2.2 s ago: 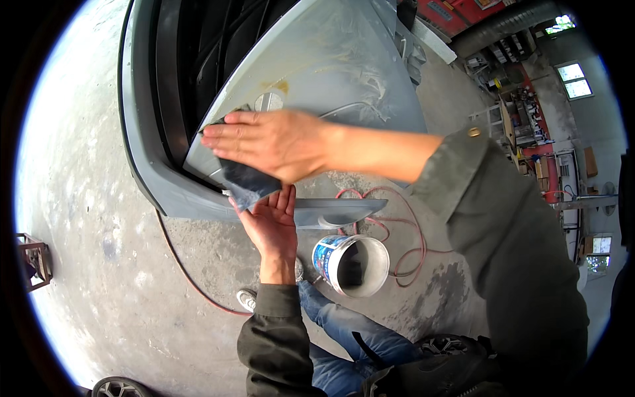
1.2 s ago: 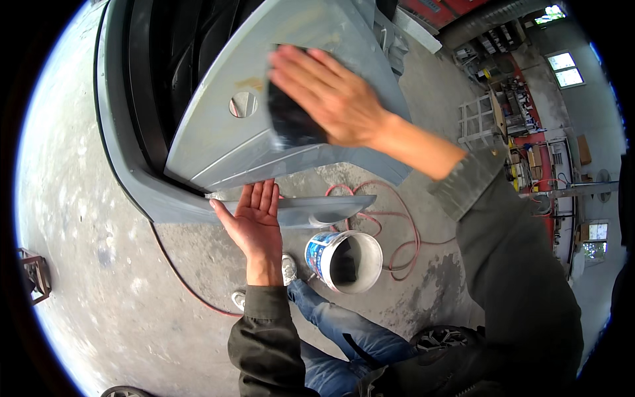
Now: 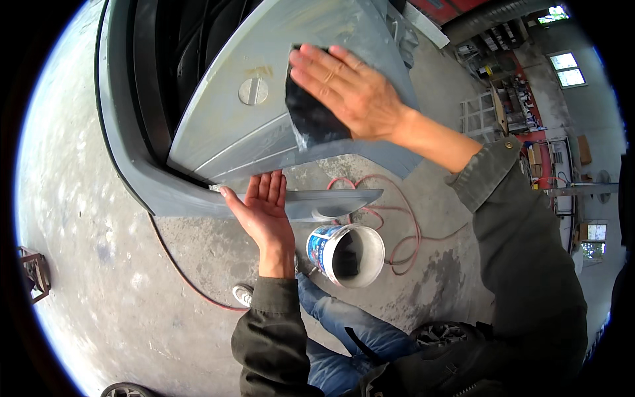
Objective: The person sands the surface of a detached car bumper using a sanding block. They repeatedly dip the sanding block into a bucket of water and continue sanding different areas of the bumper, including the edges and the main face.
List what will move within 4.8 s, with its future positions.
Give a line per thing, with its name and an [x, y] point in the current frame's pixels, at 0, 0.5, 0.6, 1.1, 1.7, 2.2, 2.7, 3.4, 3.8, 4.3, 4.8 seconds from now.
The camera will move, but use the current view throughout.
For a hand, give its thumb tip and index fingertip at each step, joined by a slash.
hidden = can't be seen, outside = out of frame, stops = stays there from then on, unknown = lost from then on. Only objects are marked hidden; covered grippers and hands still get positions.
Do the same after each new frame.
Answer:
black sandpaper sheet: [315, 107] [325, 119] [329, 81] [304, 87] [298, 143] [281, 100] [253, 172] [217, 169] [358, 35] [382, 18] [359, 7]
left hand: [220, 189]/[259, 171] [216, 191]/[264, 169] [222, 190]/[265, 172] [220, 191]/[266, 170] [223, 189]/[267, 169] [220, 196]/[264, 172] [225, 193]/[261, 165] [244, 183]/[272, 164] [259, 189]/[276, 187] [298, 62]/[306, 23] [267, 73]/[280, 37]
right hand: [327, 110]/[292, 81] [337, 109]/[305, 84] [344, 78]/[315, 41] [320, 87]/[287, 55] [310, 135]/[271, 118] [298, 93]/[255, 68] [261, 169]/[227, 151] [231, 174]/[191, 132] [353, 32]/[345, 31] outside/[371, 10] outside/[343, 11]

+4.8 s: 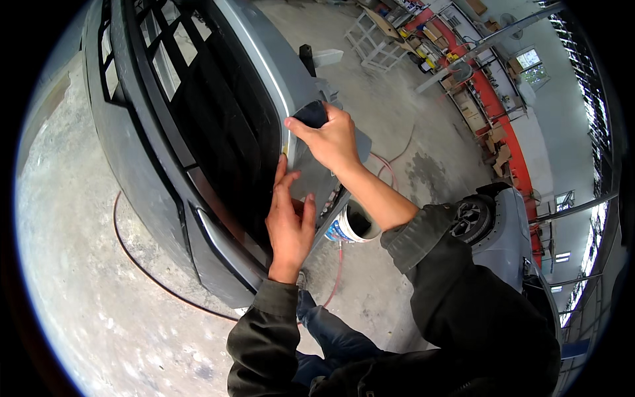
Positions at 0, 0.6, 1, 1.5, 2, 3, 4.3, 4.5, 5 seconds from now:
black sandpaper sheet: [316, 121] [313, 132] [308, 156] [307, 154] [302, 191] [345, 201] [358, 195] [359, 198] [365, 211]
left hand: [309, 198]/[296, 174] [308, 221]/[300, 198] [309, 221]/[299, 198] [304, 226]/[296, 207] [305, 236]/[298, 217] [268, 167]/[265, 170] [265, 173]/[264, 177] [264, 158]/[260, 164] [270, 181]/[267, 181]
right hand: [290, 122]/[303, 124] [293, 133]/[304, 134] [289, 155]/[300, 152] [289, 153]/[302, 153] [285, 183]/[297, 183] [324, 200]/[331, 195] [339, 191]/[342, 186] [339, 194]/[343, 189] [346, 203]/[348, 199]

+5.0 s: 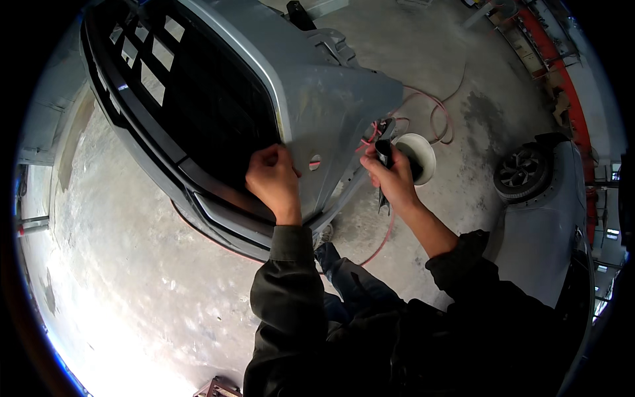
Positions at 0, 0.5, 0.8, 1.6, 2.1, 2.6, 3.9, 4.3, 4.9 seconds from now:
black sandpaper sheet: [384, 166] [354, 156] [324, 102] [318, 118] [320, 111] [339, 145] [331, 149] [319, 146] [316, 162]
left hand: [280, 144]/[278, 145] [310, 167]/[292, 136] [317, 176]/[296, 144] [321, 177]/[303, 146] [321, 179]/[302, 147] [323, 177]/[304, 151] [312, 169]/[308, 149] [323, 199]/[301, 178] [326, 207]/[301, 186]
right hand: [361, 159]/[366, 154] [335, 128]/[338, 132] [297, 105]/[315, 104] [302, 109]/[316, 110] [303, 103]/[314, 100] [317, 134]/[329, 137] [304, 112]/[316, 112] [301, 108]/[313, 106] [305, 125]/[315, 126]

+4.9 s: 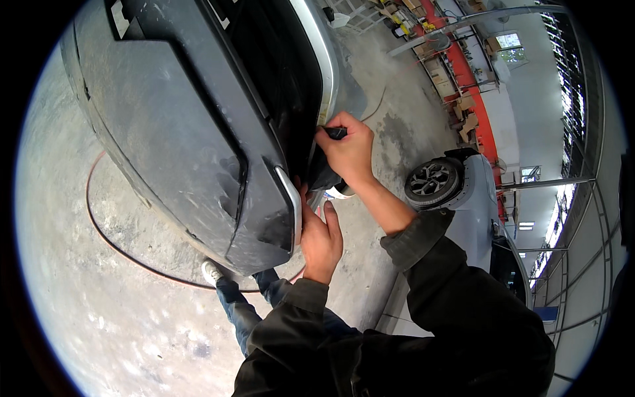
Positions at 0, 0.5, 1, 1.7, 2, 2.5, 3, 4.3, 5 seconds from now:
black sandpaper sheet: [326, 161] [327, 172] [326, 168] [339, 145] [342, 135] [328, 159] [332, 137] [359, 160] [353, 166]
left hand: [329, 205]/[299, 186] [323, 216]/[301, 184] [324, 214]/[299, 184] [321, 214]/[303, 184] [320, 213]/[303, 183] [321, 214]/[304, 185] [318, 218]/[304, 188] [315, 166]/[316, 141] [326, 178]/[313, 162]
right hand: [320, 124]/[329, 126] [318, 132]/[329, 136] [318, 132]/[328, 135] [322, 106]/[334, 109] [325, 99]/[337, 103] [320, 120]/[331, 125] [319, 108]/[327, 111] [350, 139]/[347, 131] [338, 140]/[331, 139]

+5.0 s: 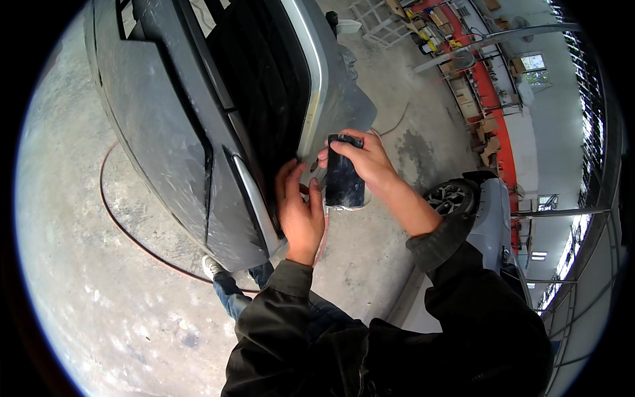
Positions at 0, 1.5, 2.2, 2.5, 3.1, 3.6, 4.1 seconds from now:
black sandpaper sheet: [345, 172] [332, 149] [338, 135] [333, 141] [357, 200] [349, 190] [329, 188]
left hand: [316, 182]/[305, 165] [310, 196]/[310, 180] [309, 198]/[310, 181] [305, 197]/[306, 178] [306, 160]/[311, 134] [293, 183]/[290, 173] [333, 192]/[331, 183]
right hand: [331, 144]/[325, 143] [317, 116]/[327, 120] [322, 104]/[333, 108] [315, 116]/[325, 119] [345, 171]/[349, 174] [338, 161]/[339, 163] [330, 162]/[322, 157]

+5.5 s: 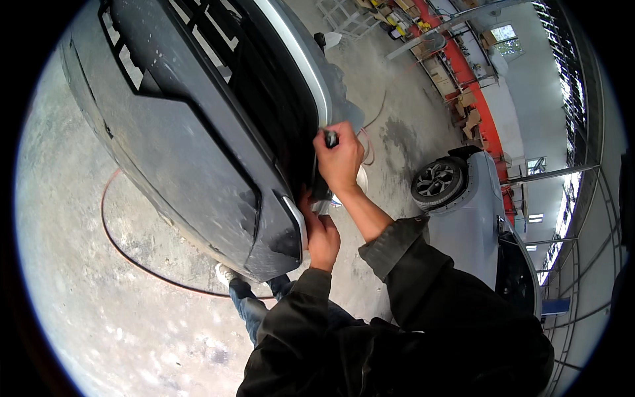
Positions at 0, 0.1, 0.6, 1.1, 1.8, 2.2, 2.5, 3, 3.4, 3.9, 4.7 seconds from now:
black sandpaper sheet: [325, 167] [329, 172] [332, 171] [333, 173] [332, 170] [348, 187] [375, 188] [353, 174] [342, 169] [346, 179] [359, 205]
left hand: [322, 219]/[308, 191] [322, 220]/[309, 191] [322, 220]/[311, 192] [322, 221]/[311, 191] [322, 221]/[315, 195] [325, 221]/[320, 193] [330, 183]/[331, 156] [329, 183]/[326, 170] [330, 185]/[324, 176] [342, 186]/[336, 177] [331, 183]/[334, 185]
right hand: [320, 134]/[330, 135] [322, 133]/[331, 135] [326, 131]/[333, 136] [324, 134]/[334, 136] [323, 131]/[332, 134] [352, 147]/[355, 152] [365, 152]/[368, 156] [337, 146]/[344, 137] [327, 140]/[332, 141] [331, 154]/[332, 149] [341, 188]/[338, 182]

